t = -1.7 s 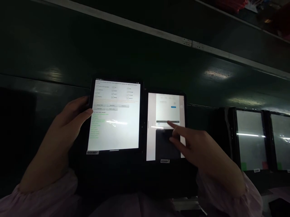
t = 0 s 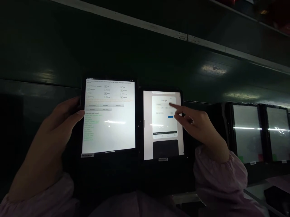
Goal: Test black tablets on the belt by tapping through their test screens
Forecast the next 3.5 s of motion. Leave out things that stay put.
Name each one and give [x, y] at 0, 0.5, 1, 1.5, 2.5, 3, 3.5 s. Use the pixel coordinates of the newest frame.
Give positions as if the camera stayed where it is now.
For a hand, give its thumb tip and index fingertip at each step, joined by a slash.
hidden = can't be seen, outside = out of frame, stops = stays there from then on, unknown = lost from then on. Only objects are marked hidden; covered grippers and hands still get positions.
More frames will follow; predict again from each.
right hand: [174, 117]/[168, 118] [179, 110]/[174, 114] [175, 115]/[169, 118] [179, 111]/[173, 115] [175, 124]/[163, 121] [187, 157]/[187, 173] [180, 154]/[173, 161]

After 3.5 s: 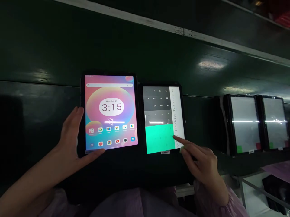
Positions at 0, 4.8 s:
right hand: [182, 145]/[176, 152] [161, 97]/[154, 94]

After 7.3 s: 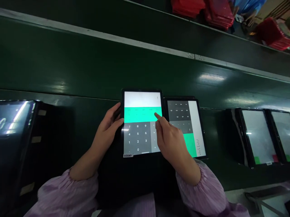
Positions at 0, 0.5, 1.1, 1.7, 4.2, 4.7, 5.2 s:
right hand: [157, 122]/[153, 114] [153, 127]/[146, 118] [149, 132]/[142, 123] [159, 121]/[154, 114] [195, 173]/[190, 179] [197, 176]/[194, 186] [206, 139]/[206, 133]

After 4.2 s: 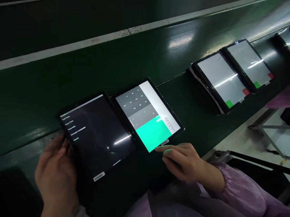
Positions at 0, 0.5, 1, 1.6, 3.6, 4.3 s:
black tablet: hidden hidden [100, 134] hidden [130, 133] [123, 129]
black tablet: [148, 116] [148, 116] [148, 116] [150, 124] hidden hidden
right hand: [164, 155]/[163, 162] [166, 157]/[164, 170] [172, 112]/[171, 106] [159, 116]/[162, 96] unknown

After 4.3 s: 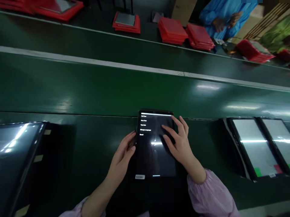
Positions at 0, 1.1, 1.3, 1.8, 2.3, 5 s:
black tablet: [16, 166] [16, 166] [16, 166] [16, 166] [16, 166] [46, 157]
left hand: [135, 142]/[136, 133] [137, 142]/[135, 126] [144, 147]/[136, 125] [140, 144]/[135, 126] [138, 143]/[135, 127] outside
right hand: [165, 134]/[161, 125] [175, 128]/[170, 122] [173, 129]/[168, 124] [169, 131]/[164, 123] [172, 131]/[165, 122] [182, 158]/[175, 147]

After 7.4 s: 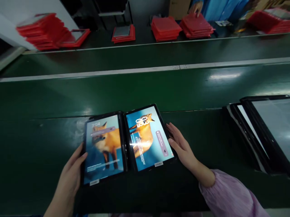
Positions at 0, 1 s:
black tablet: [149, 139] [170, 130]
black tablet: [104, 149] [132, 135]
left hand: [85, 149]/[79, 139] [117, 124]/[107, 115]
right hand: [168, 138]/[166, 122] [194, 139]/[185, 139]

